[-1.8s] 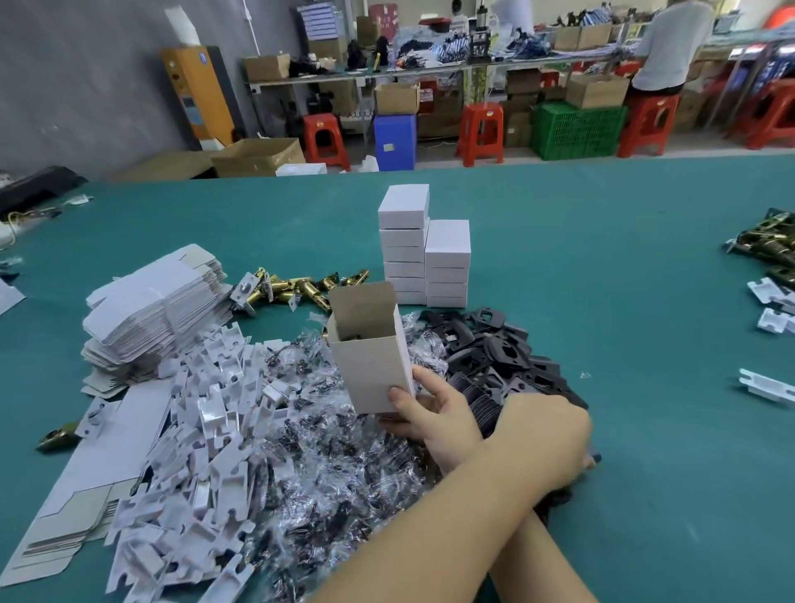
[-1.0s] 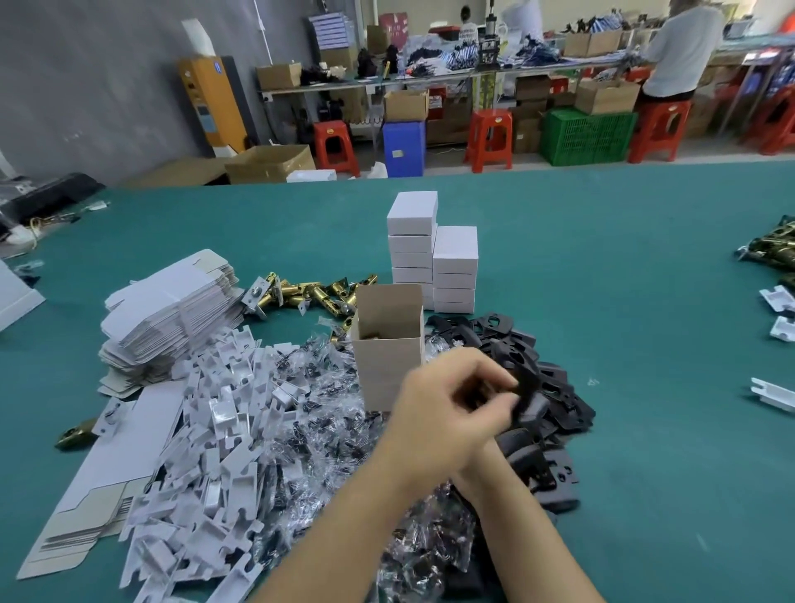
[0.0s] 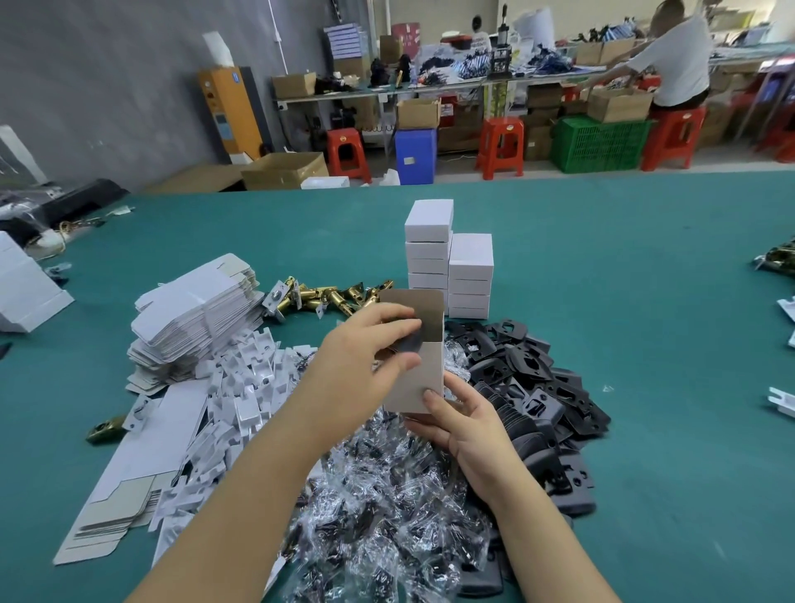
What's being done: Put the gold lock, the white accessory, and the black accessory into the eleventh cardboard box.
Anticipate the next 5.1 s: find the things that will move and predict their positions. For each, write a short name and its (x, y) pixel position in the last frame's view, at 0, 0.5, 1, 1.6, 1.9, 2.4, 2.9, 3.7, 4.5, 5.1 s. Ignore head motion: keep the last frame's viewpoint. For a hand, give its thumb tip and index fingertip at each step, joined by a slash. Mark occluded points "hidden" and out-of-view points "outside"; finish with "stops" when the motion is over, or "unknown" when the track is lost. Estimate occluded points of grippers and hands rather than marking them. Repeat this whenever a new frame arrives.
white cardboard box: (416, 361) (411, 364) (414, 363) (416, 360) (425, 351) (431, 350) (429, 351) (420, 354) (418, 358) (411, 354)
black plastic plate: (406, 338) (410, 330) (426, 341) hidden hidden hidden hidden hidden hidden hidden
small clear bag of screws: hidden hidden hidden hidden hidden hidden (344, 354) (370, 273) (423, 328) (419, 316)
left hand: (412, 352)/(420, 317) (404, 323)/(414, 313) (417, 326)/(425, 331) (403, 322)/(435, 328) (372, 285)/(397, 288) (321, 385)/(327, 378) (346, 351)/(334, 348) (357, 268)/(367, 269) (415, 303)/(420, 305) (392, 347)/(388, 290)
right hand: (422, 395)/(421, 367) (420, 398)/(420, 367) (418, 395)/(418, 367) (421, 394)/(420, 367) (429, 389)/(427, 365) (433, 391)/(433, 368) (431, 391)/(429, 368) (423, 390)/(423, 367) (424, 390)/(422, 367) (425, 375)/(420, 362)

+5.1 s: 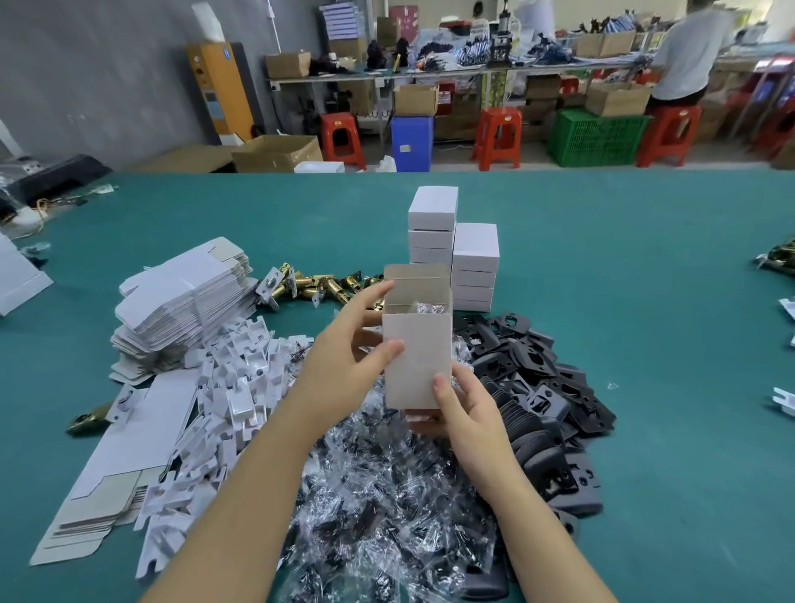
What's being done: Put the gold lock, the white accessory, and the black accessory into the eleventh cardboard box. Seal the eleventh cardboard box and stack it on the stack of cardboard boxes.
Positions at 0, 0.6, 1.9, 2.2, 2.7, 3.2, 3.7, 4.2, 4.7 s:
white cardboard box: (417, 348) (439, 379) (434, 385) (437, 387) (436, 394) (436, 402) (436, 405) (432, 403) (433, 396)
small clear bag of screws: (426, 308) (442, 351) hidden hidden hidden hidden hidden hidden hidden
left hand: (397, 340)/(394, 280) (423, 380)/(417, 338) (419, 343)/(428, 357) (434, 363)/(442, 339) (437, 373)/(445, 345) (440, 370)/(450, 347) (439, 375)/(455, 352) (435, 383)/(448, 353) (436, 405)/(432, 371)
right hand: (432, 370)/(425, 356) (454, 375)/(455, 344) (465, 371)/(466, 346) (470, 370)/(473, 334) (474, 365)/(463, 339) (473, 369)/(466, 354) (471, 374)/(460, 355) (466, 379)/(454, 365) (462, 373)/(454, 361)

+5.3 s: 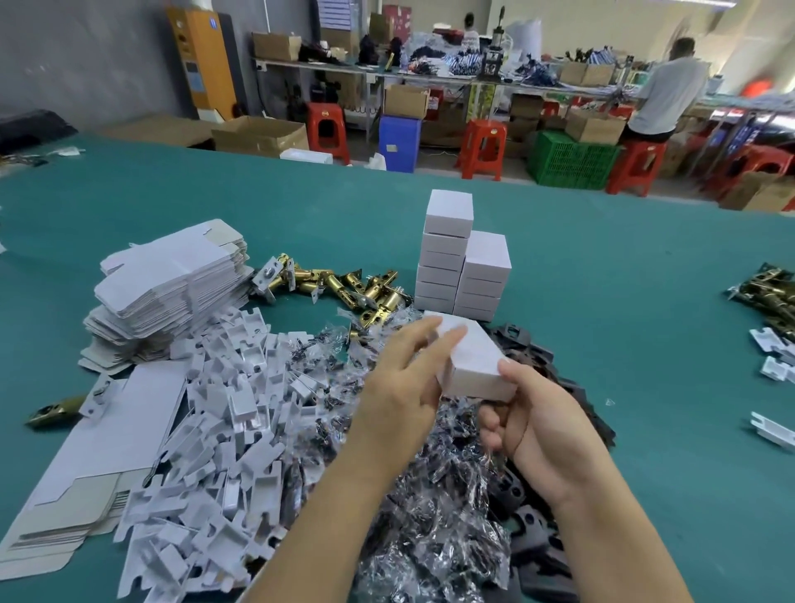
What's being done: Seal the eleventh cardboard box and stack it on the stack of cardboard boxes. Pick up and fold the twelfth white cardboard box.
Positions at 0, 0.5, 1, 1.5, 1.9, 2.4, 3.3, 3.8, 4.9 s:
white cardboard box: (472, 358) (523, 237) (498, 243) (491, 241) stops
left hand: (430, 374)/(452, 320) (402, 357)/(397, 328) (403, 355)/(401, 332) (402, 352)/(400, 330) (402, 354)/(400, 332) (405, 360)/(403, 336) (197, 341)/(197, 360) (163, 404)/(158, 409) (158, 397)/(164, 367)
right hand: (495, 362)/(472, 360) (543, 252)/(536, 245) (519, 255)/(511, 249) (494, 247)/(508, 240) (488, 260)/(503, 238) (457, 344)/(472, 317) (444, 421)/(451, 386) (444, 423)/(450, 390) (446, 429)/(455, 398)

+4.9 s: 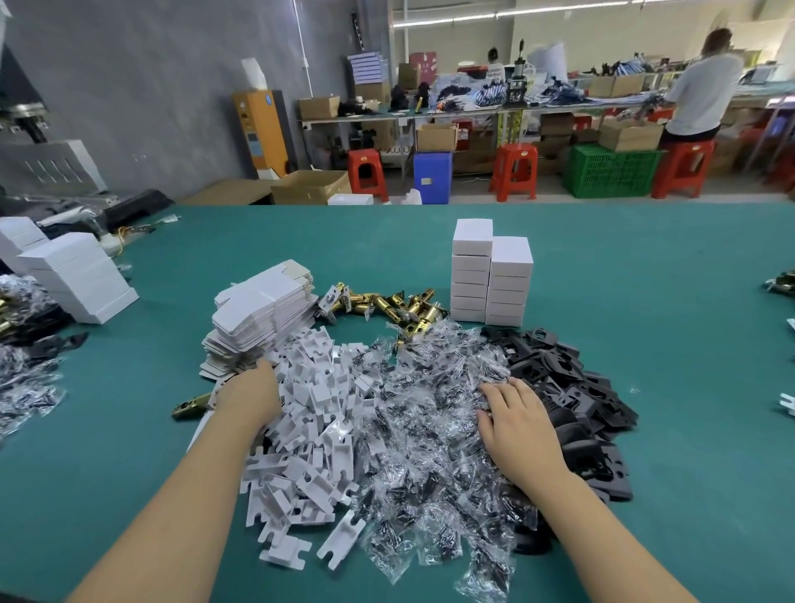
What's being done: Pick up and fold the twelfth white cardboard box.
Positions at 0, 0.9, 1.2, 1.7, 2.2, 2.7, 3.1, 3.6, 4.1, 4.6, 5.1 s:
white cardboard box: (201, 431) (197, 442) (198, 437) (312, 296) (468, 366) (487, 384) (492, 380) (489, 378) (471, 379) (455, 378) (453, 373)
left hand: (258, 394)/(260, 372) (254, 399)/(263, 400) (248, 393)/(262, 388) (295, 311)/(307, 300) (435, 346)/(430, 314) (486, 385)/(475, 328) (492, 383)/(473, 325) (505, 371)/(477, 338) (484, 358)/(457, 332) (454, 364)/(451, 348) (436, 365)/(432, 338)
right hand: (481, 413)/(488, 389) (480, 409)/(484, 384) (478, 408)/(483, 382) (481, 402)/(481, 381) (504, 330)/(460, 346) (507, 345)/(457, 364) (509, 342)/(466, 370) (492, 353)/(461, 354) (475, 350)/(446, 354) (470, 361)/(456, 355) (467, 373)/(474, 346)

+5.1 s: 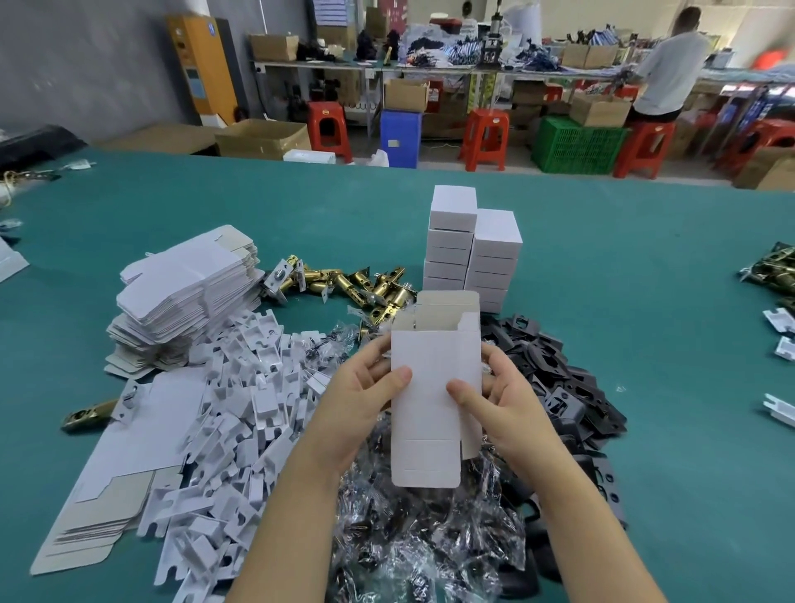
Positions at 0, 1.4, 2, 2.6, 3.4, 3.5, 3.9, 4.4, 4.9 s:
white cardboard box: (434, 388) (445, 428) (444, 445) (450, 450) (448, 469) (452, 474) (440, 447) (454, 459) (462, 457)
left hand: (410, 370)/(404, 333) (412, 372)/(422, 354) (414, 373)/(428, 369) (420, 376)/(431, 365) (433, 386)/(442, 378) (439, 386)/(449, 379) (412, 367)/(425, 354) (402, 361)/(426, 344) (410, 373)/(438, 350)
right hand: (448, 381)/(456, 345) (460, 380)/(451, 352) (465, 374)/(451, 367) (466, 376)/(459, 367) (450, 394)/(450, 372) (445, 395)/(445, 364) (435, 398)/(429, 357) (444, 398)/(426, 370) (447, 396)/(427, 371)

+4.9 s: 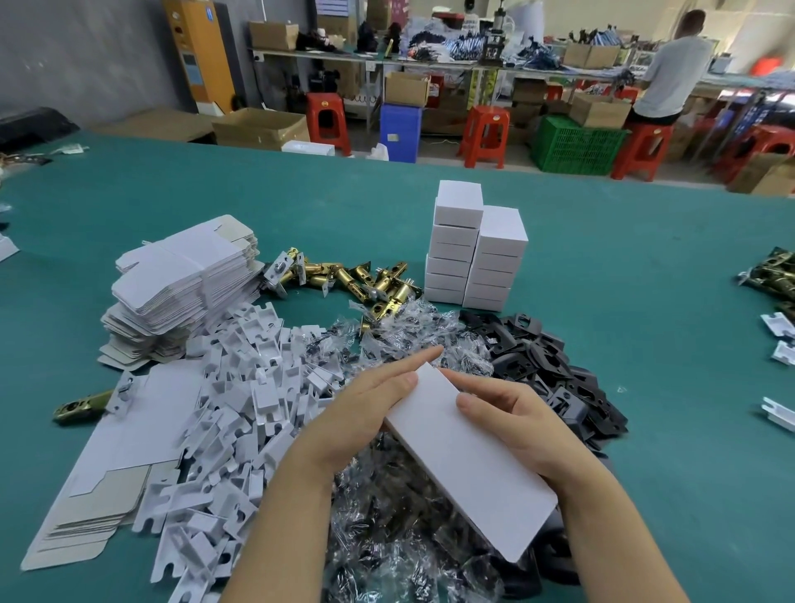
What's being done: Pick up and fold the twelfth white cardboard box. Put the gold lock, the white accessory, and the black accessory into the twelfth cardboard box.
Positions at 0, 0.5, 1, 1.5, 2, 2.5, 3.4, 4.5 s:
white cardboard box: (468, 456) (477, 437) (473, 443) (483, 399) (460, 347) (487, 333) (484, 332) (477, 335)
left hand: (417, 370)/(445, 348) (433, 375)/(446, 336) (422, 374)/(445, 369) (429, 394)/(456, 352) (444, 391)/(445, 364) (410, 363)/(417, 352) (361, 326)/(381, 310) (331, 307)/(363, 285)
right hand: (454, 395)/(433, 368) (472, 377)/(455, 353) (467, 372)/(452, 368) (481, 361)/(464, 369) (456, 387)/(459, 348) (465, 371)/(483, 354) (475, 370)/(480, 347) (465, 373)/(475, 350)

